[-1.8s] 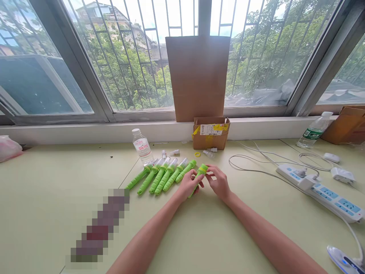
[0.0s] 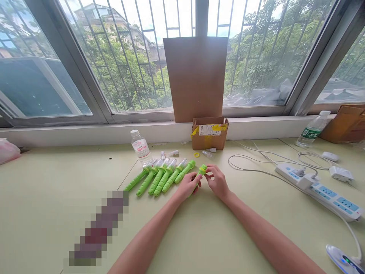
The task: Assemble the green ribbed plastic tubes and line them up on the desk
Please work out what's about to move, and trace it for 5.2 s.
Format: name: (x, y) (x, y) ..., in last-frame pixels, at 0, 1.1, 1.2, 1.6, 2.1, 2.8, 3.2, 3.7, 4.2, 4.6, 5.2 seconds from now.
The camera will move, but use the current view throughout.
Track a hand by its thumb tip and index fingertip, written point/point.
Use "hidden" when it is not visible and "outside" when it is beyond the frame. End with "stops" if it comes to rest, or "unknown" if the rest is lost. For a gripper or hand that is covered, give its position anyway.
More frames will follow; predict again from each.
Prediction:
left hand: (203, 175)/(201, 181) (203, 176)/(198, 179) (203, 176)/(199, 179) (201, 173)/(202, 179) (202, 173)/(199, 178) (197, 169)/(202, 178) stops
right hand: (206, 174)/(205, 173) (204, 176)/(204, 171) (205, 175)/(204, 171) (203, 176)/(203, 171) (205, 174)/(204, 173) (205, 175)/(201, 169) (213, 165)/(212, 168) (217, 164)/(216, 166) (215, 158)/(214, 157) (214, 150)/(212, 148) (212, 150)/(211, 151)

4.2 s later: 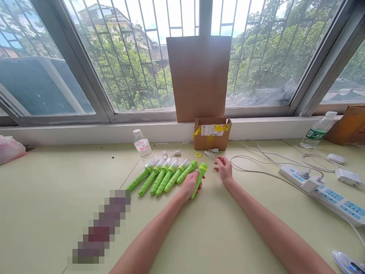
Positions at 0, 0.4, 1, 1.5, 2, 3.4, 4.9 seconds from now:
small white plastic nozzle: (214, 150) (214, 150) (214, 150) (215, 155) (212, 155) (223, 163) (214, 166)
right hand: (217, 158)/(217, 158) (217, 151)/(215, 148) (215, 150)/(213, 151) (223, 158)/(221, 156) (217, 161)/(213, 155) (220, 164)/(219, 160) (218, 158)/(216, 161)

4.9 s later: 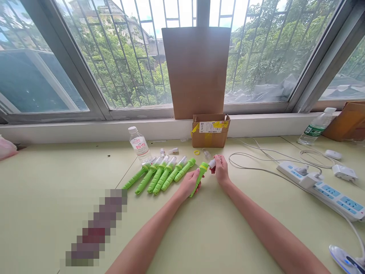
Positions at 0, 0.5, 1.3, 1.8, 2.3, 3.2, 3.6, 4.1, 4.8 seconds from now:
green ribbed plastic tube: (198, 180) (199, 181) (199, 181) (200, 181) (202, 180) (197, 171) (195, 169) (195, 170) (199, 172)
small white plastic nozzle: (212, 164) (212, 163) (211, 164) hidden hidden (202, 156) (199, 155) (198, 153) (212, 159)
clear plastic cap: (207, 155) (207, 155) (207, 155) (207, 155) (207, 155) (207, 155) (206, 152) (220, 155) (222, 153)
left hand: (200, 169)/(205, 177) (202, 170)/(206, 179) (202, 171)/(206, 179) (204, 172)/(206, 181) (206, 175)/(205, 185) (200, 174)/(197, 171) (199, 173)/(195, 170) (198, 172)/(195, 170) (201, 175)/(199, 170)
right hand: (216, 155)/(214, 159) (216, 155)/(214, 158) (214, 155)/(213, 160) (209, 157)/(210, 162) (209, 159)/(215, 167) (208, 162)/(208, 154) (206, 165)/(207, 158) (216, 165)/(214, 158) (222, 148)/(220, 149)

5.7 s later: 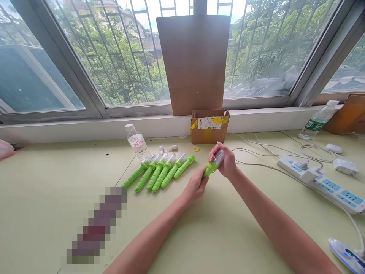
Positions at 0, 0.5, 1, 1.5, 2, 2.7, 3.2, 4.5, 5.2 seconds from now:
left hand: (208, 177)/(210, 169) (209, 177)/(210, 174) (203, 177)/(203, 169) (199, 175)/(200, 168) (205, 177)/(204, 173) (208, 177)/(205, 174) (210, 176)/(208, 177) (214, 186)/(207, 189) (213, 187)/(206, 190)
right hand: (219, 143)/(217, 154) (221, 146)/(220, 156) (217, 152)/(216, 158) (210, 155)/(210, 159) (212, 156)/(214, 160) (213, 158)/(216, 161) (211, 157)/(214, 159) (208, 158)/(213, 162) (205, 161)/(211, 165)

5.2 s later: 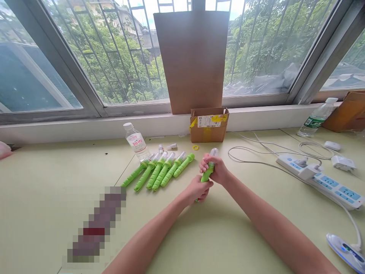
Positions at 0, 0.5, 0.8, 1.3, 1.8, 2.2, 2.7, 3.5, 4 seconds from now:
green ribbed plastic tube: (205, 177) (201, 175) (205, 176) (203, 179) (201, 171) (209, 180) (203, 187) (200, 172) (193, 175)
clear plastic cap: (214, 153) (214, 154) (214, 153) (214, 153) (216, 153) (213, 154) (211, 157) (212, 155) (211, 161)
left hand: (212, 186)/(205, 188) (206, 183)/(203, 186) (212, 185)/(205, 188) (209, 185)/(206, 188) (201, 178)/(202, 178) (219, 191)/(208, 192) (215, 195)/(205, 196) (201, 176)/(203, 177) (194, 176)/(195, 172)
right hand: (205, 160)/(211, 164) (203, 159)/(208, 163) (204, 159)/(209, 162) (204, 159)/(210, 163) (203, 156)/(207, 161) (204, 163)/(211, 166) (201, 167)/(206, 170) (201, 156)/(202, 163) (205, 159)/(209, 155)

